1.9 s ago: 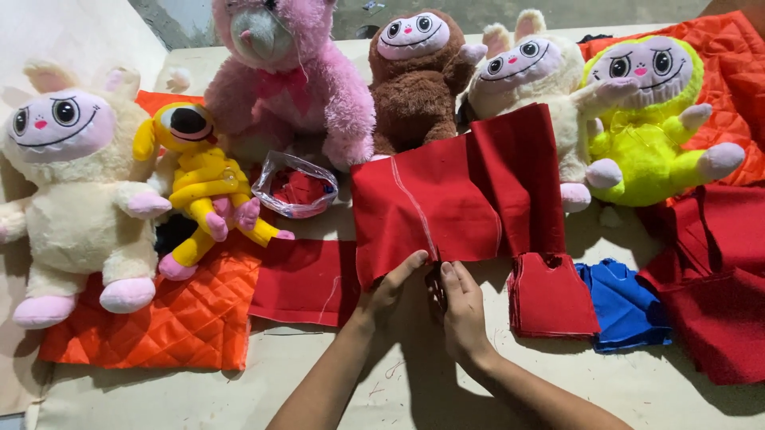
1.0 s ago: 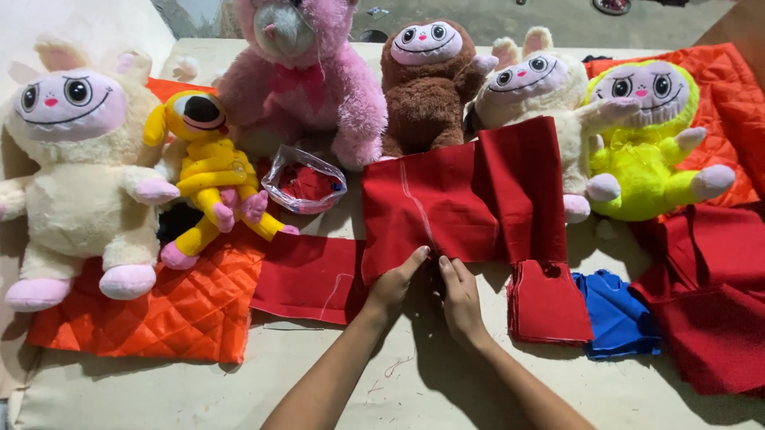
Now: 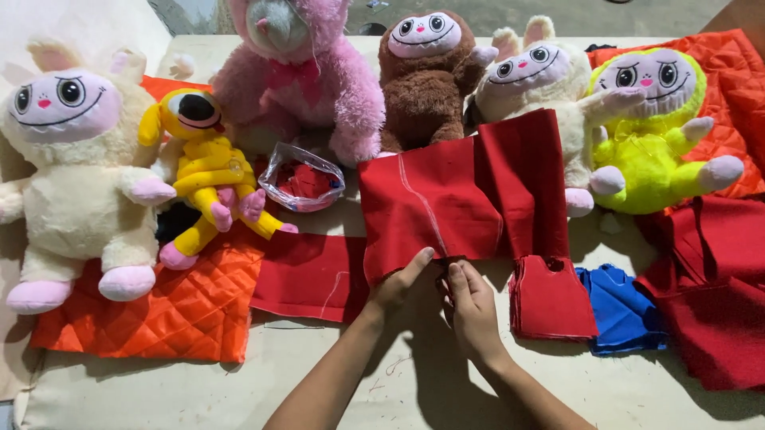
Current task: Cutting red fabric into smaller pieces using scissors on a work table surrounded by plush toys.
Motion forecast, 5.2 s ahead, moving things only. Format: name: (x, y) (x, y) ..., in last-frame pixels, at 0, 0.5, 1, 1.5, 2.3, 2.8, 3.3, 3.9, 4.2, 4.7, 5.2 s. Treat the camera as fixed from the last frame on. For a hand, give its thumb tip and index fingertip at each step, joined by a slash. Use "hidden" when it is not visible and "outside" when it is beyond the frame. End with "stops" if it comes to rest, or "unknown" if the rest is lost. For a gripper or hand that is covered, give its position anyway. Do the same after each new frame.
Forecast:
small black scissors: (446, 277) (445, 274) (447, 272) (445, 263) (447, 260) (446, 254) (457, 278) (436, 262) (425, 245) (425, 235) (427, 231)
left hand: (428, 248)/(427, 242) (431, 252)/(428, 256) (431, 256)/(441, 254) (407, 225)/(423, 243) (376, 249)/(430, 248) (432, 229)/(450, 250) (415, 230)/(402, 242) (387, 238)/(387, 230) (413, 242)/(404, 227) stops
right hand: (454, 266)/(450, 290) (452, 265)/(452, 288) (455, 263)/(448, 283) (456, 258)/(447, 278) (459, 254)/(447, 268) (457, 239)/(446, 259) (454, 268)/(457, 290) (441, 255)/(428, 268) (436, 235)/(416, 240) (434, 230)/(426, 260) (436, 224)/(428, 256)

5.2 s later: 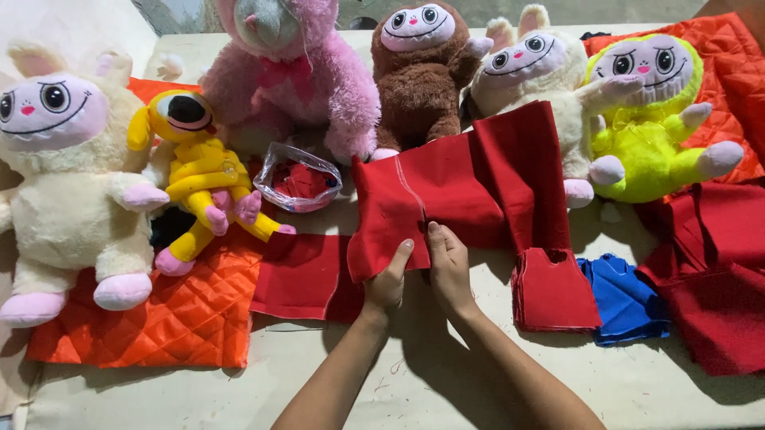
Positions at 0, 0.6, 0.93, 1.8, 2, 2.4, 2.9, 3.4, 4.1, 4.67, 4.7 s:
small black scissors: (426, 227) (423, 220) (420, 225) (417, 218) (416, 218) (414, 216) (411, 210) (408, 207) (405, 203) (410, 209) (410, 209)
left hand: (417, 236)/(402, 222) (423, 247)/(406, 228) (414, 250)/(399, 237) (421, 263)/(404, 245) (418, 261)/(400, 242) (424, 267)/(406, 247) (423, 266)/(408, 247) (420, 266)/(403, 248) stops
right hand: (435, 220)/(428, 252) (433, 217)/(428, 247) (427, 221)/(423, 252) (426, 219)/(425, 248) (424, 218)/(423, 246) (423, 219)/(423, 250) (417, 212)/(425, 242) (414, 206)/(423, 238) (410, 202)/(421, 236) (415, 209)/(421, 243) (416, 210)/(421, 243)

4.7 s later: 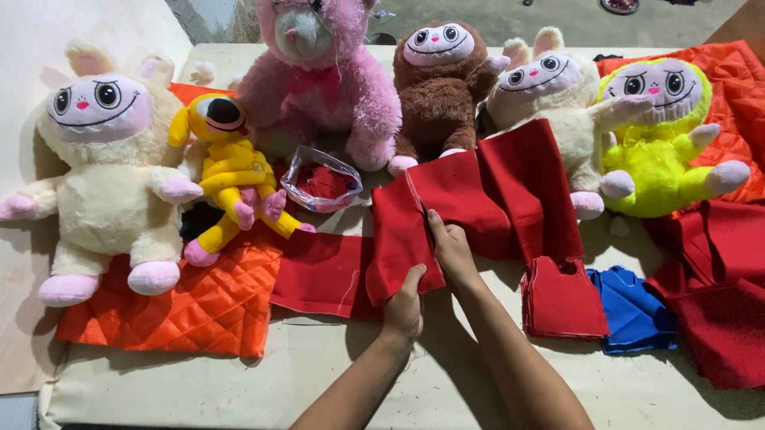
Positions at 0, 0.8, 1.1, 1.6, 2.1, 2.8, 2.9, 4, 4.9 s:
small black scissors: (424, 213) (421, 205) (420, 203) (418, 199) (416, 193) (421, 196) (420, 196) (418, 183) (465, 210)
large red fabric with chalk lines: (476, 208) (476, 207) (476, 207) (475, 208) (475, 208) (476, 207) (476, 208) (480, 206) (506, 192)
left hand: (432, 261)/(417, 248) (431, 265)/(415, 251) (431, 266)/(415, 250) (433, 269)/(416, 255) (434, 269)/(413, 254) (434, 271)/(413, 257) (434, 269)/(411, 256) (429, 272)/(424, 266) (449, 312)/(465, 304)
right hand: (430, 213)/(434, 246) (428, 209)/(428, 239) (424, 204)/(427, 234) (421, 202)/(424, 232) (420, 196)/(422, 225) (424, 200)/(424, 231) (423, 201)/(426, 232) (424, 182)/(432, 213) (456, 228)/(453, 220)

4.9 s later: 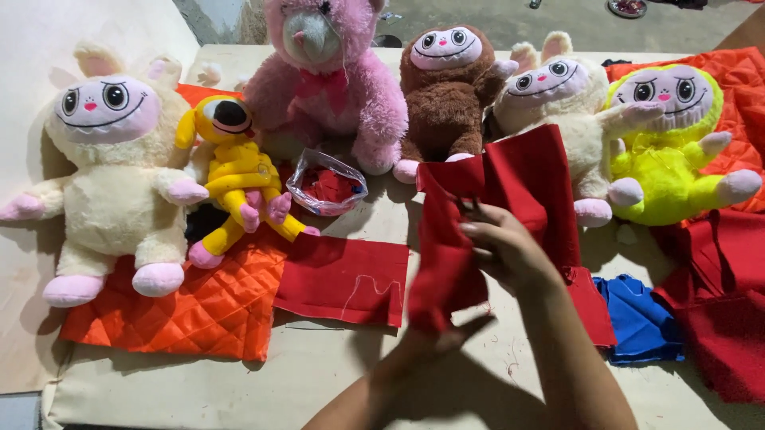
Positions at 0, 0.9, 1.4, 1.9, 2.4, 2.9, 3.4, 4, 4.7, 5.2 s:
small black scissors: (469, 213) (490, 260) (420, 249) (411, 250) (406, 254) (447, 233) (514, 212) (508, 221) (622, 204) (487, 236)
large red fabric with chalk lines: (514, 191) (514, 191) (514, 191) (514, 191) (514, 191) (514, 191) (514, 191) (480, 208) (490, 208) (493, 207)
plain red fabric rectangle: (443, 263) (434, 280) (354, 282) (351, 279) (353, 281) (367, 279) (379, 302) stops
red fabric piece with chalk outline: (339, 281) (339, 281) (339, 281) (339, 281) (356, 322) (368, 330) hidden hidden hidden hidden
left hand: (451, 315)/(467, 307) (385, 246)/(381, 244) (308, 256)/(301, 255) (299, 256)/(293, 255) (301, 256)/(291, 253) (299, 251)/(293, 247) (343, 253)/(338, 245) (418, 214)/(425, 217) (395, 220)/(397, 214) (388, 221)/(389, 226)
right hand: (460, 231)/(457, 223) (473, 275)/(475, 272) (407, 262)/(410, 256) (407, 264)/(409, 253) (405, 264)/(411, 250) (423, 253)/(429, 246) (486, 215)/(507, 206) (494, 243)/(508, 214) (605, 206)/(610, 200) (479, 245)/(479, 229)

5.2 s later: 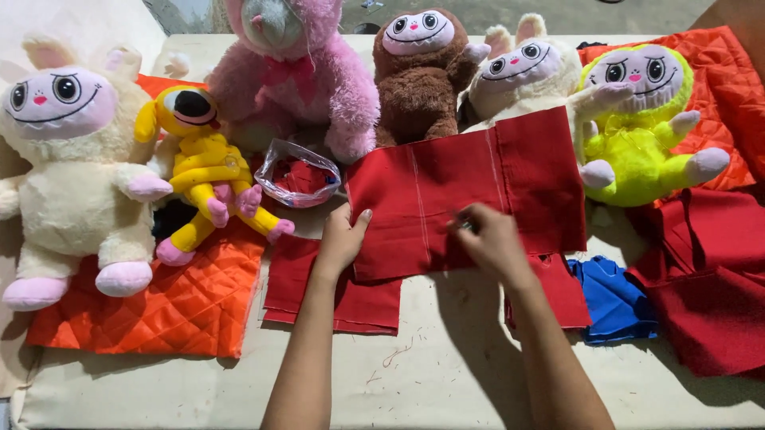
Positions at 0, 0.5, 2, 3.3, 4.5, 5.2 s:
small black scissors: (464, 223) (430, 236) (462, 258) (456, 267) (426, 285) (434, 280)
left hand: (365, 211)/(366, 216) (364, 210)/(362, 229) (371, 204)/(373, 200) (411, 239)/(417, 260) (408, 240)/(399, 259) (413, 241)/(407, 261)
right hand: (456, 233)/(456, 216) (432, 251)/(438, 231) (436, 259)/(443, 242) (432, 264)/(431, 259) (430, 276)/(412, 283) (438, 269)/(435, 277)

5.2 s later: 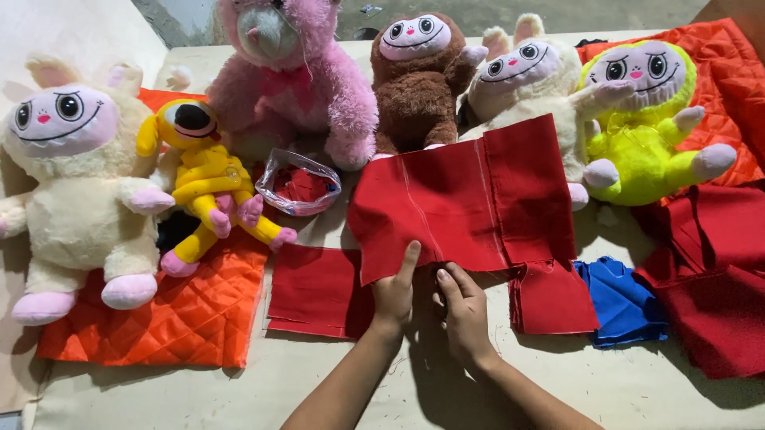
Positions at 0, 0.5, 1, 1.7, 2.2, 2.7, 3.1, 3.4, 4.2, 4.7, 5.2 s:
left hand: (415, 245)/(410, 265) (410, 248)/(411, 262) (413, 242)/(408, 239) (430, 253)/(433, 264) (425, 250)/(425, 252) (423, 252)/(431, 257) (429, 253)/(430, 264) (427, 252)/(424, 262) (428, 251)/(423, 255) (429, 256)/(423, 260) (431, 259)/(424, 267)
right hand: (441, 273)/(438, 281) (432, 276)/(420, 273) (442, 271)/(433, 280) (440, 263)/(431, 261) (444, 264)/(440, 261) (441, 267)/(436, 278) (438, 264)/(441, 260) (444, 273)/(439, 282) (444, 269)/(444, 288) (446, 266)/(444, 288) (447, 261)/(442, 282)

